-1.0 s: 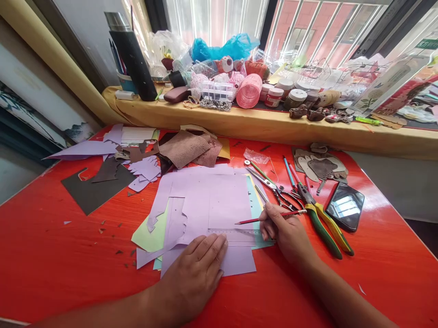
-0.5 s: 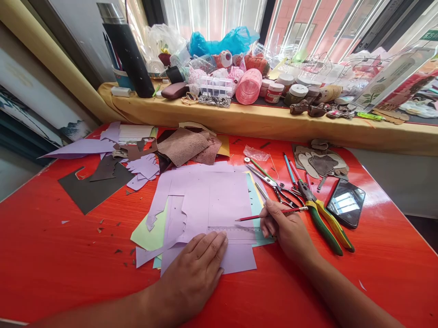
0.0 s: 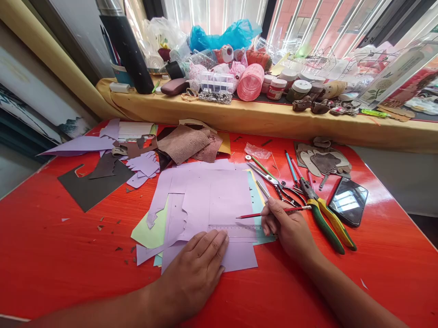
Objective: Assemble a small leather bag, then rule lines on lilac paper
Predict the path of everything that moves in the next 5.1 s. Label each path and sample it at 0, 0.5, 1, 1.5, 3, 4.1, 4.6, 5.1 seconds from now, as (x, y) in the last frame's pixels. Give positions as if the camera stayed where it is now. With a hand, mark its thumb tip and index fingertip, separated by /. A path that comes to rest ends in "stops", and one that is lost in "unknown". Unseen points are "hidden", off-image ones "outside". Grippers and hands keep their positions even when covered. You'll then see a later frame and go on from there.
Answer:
red pencil: (274, 212) (274, 212) (273, 213) (273, 212) (263, 218) stops
right hand: (268, 198)/(262, 216) (268, 199)/(261, 217) (267, 198)/(261, 216) (267, 198)/(261, 216) (254, 205)/(251, 227) (253, 205)/(250, 226) (253, 204)/(253, 229) (253, 204)/(254, 230)

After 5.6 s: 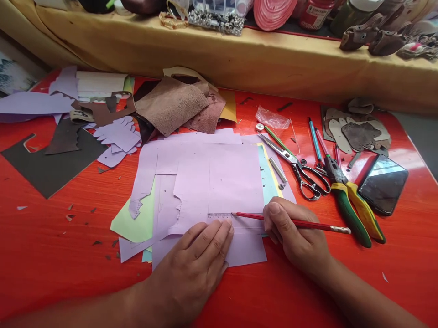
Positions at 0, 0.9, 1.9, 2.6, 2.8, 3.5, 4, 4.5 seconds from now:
red pencil: (289, 222) (290, 221) (289, 220) (293, 217) (300, 216) (314, 208) (317, 205) (319, 204)
left hand: (224, 259)/(235, 233) (225, 258)/(235, 232) (225, 258)/(236, 232) (224, 259)/(235, 233) (224, 258)/(236, 233) (224, 258)/(235, 233) (224, 258)/(234, 232) (228, 254)/(233, 224)
right hand: (271, 202)/(270, 234) (278, 201)/(272, 230) (275, 200)/(271, 230) (283, 197)/(274, 224) (292, 195)/(280, 220) (306, 187)/(292, 210) (310, 185)/(296, 208) (310, 183)/(297, 205)

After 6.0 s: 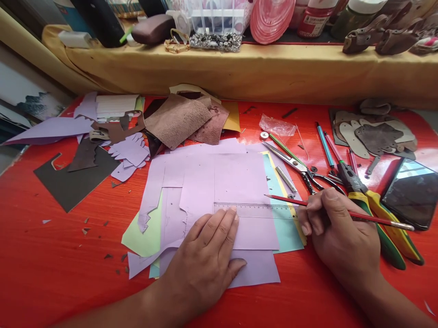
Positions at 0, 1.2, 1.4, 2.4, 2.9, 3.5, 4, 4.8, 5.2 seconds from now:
left hand: (245, 255)/(240, 219) (237, 250)/(236, 217) stops

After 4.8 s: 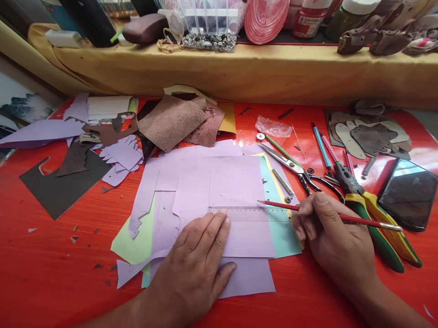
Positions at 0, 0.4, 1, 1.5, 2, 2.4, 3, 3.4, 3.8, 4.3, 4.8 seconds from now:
red pencil: (328, 215) (327, 213) (292, 209) (285, 210) (283, 209) (282, 209) (283, 209) (283, 209) (285, 212) (287, 207) (284, 207)
right hand: (316, 192)/(302, 217) (317, 191)/(304, 214) (283, 185)/(272, 217) (277, 187)/(267, 217) (274, 186)/(264, 216) (272, 185)/(263, 215) (269, 186)/(266, 217) (267, 187)/(266, 220) (267, 190)/(266, 222) (277, 183)/(271, 213) (270, 186)/(267, 216)

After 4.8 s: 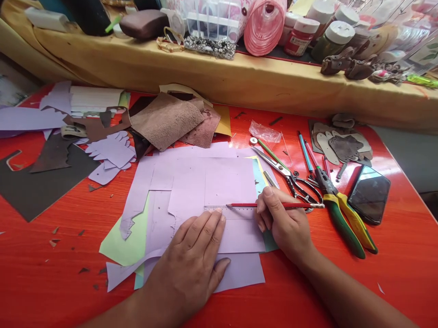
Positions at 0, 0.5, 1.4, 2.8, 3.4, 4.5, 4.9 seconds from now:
red pencil: (276, 205) (275, 205) (277, 204) (276, 173) (276, 174) stops
clear plastic ruler: (239, 213) (239, 213) (239, 213) (240, 189) stops
left hand: (227, 252)/(227, 219) (227, 252)/(228, 219) (228, 252)/(228, 219) (235, 223)/(226, 194) (232, 220)/(225, 193) stops
right hand: (265, 186)/(260, 213) (263, 186)/(260, 214) (268, 185)/(263, 212) (270, 153)/(262, 181) (270, 157)/(262, 182) (268, 158)/(261, 182) (265, 157)/(258, 183)

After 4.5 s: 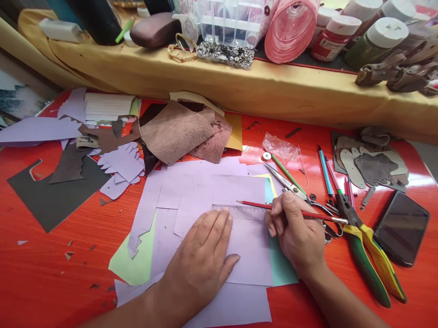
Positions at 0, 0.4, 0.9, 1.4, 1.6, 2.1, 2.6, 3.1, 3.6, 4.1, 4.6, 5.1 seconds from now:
red pencil: (291, 211) (289, 213) (289, 211) (288, 209) (288, 209) (287, 209) (289, 209) (286, 210) (285, 210) (285, 210) (283, 213) (283, 208)
right hand: (284, 192)/(274, 216) (281, 192)/(271, 217) (280, 191)/(270, 215) (280, 189)/(268, 213) (279, 189)/(268, 213) (279, 190)/(268, 214) (280, 190)/(269, 214) (275, 189)/(266, 216) (273, 190)/(266, 218) (273, 190)/(267, 218) (269, 192)/(266, 222) (272, 186)/(267, 214)

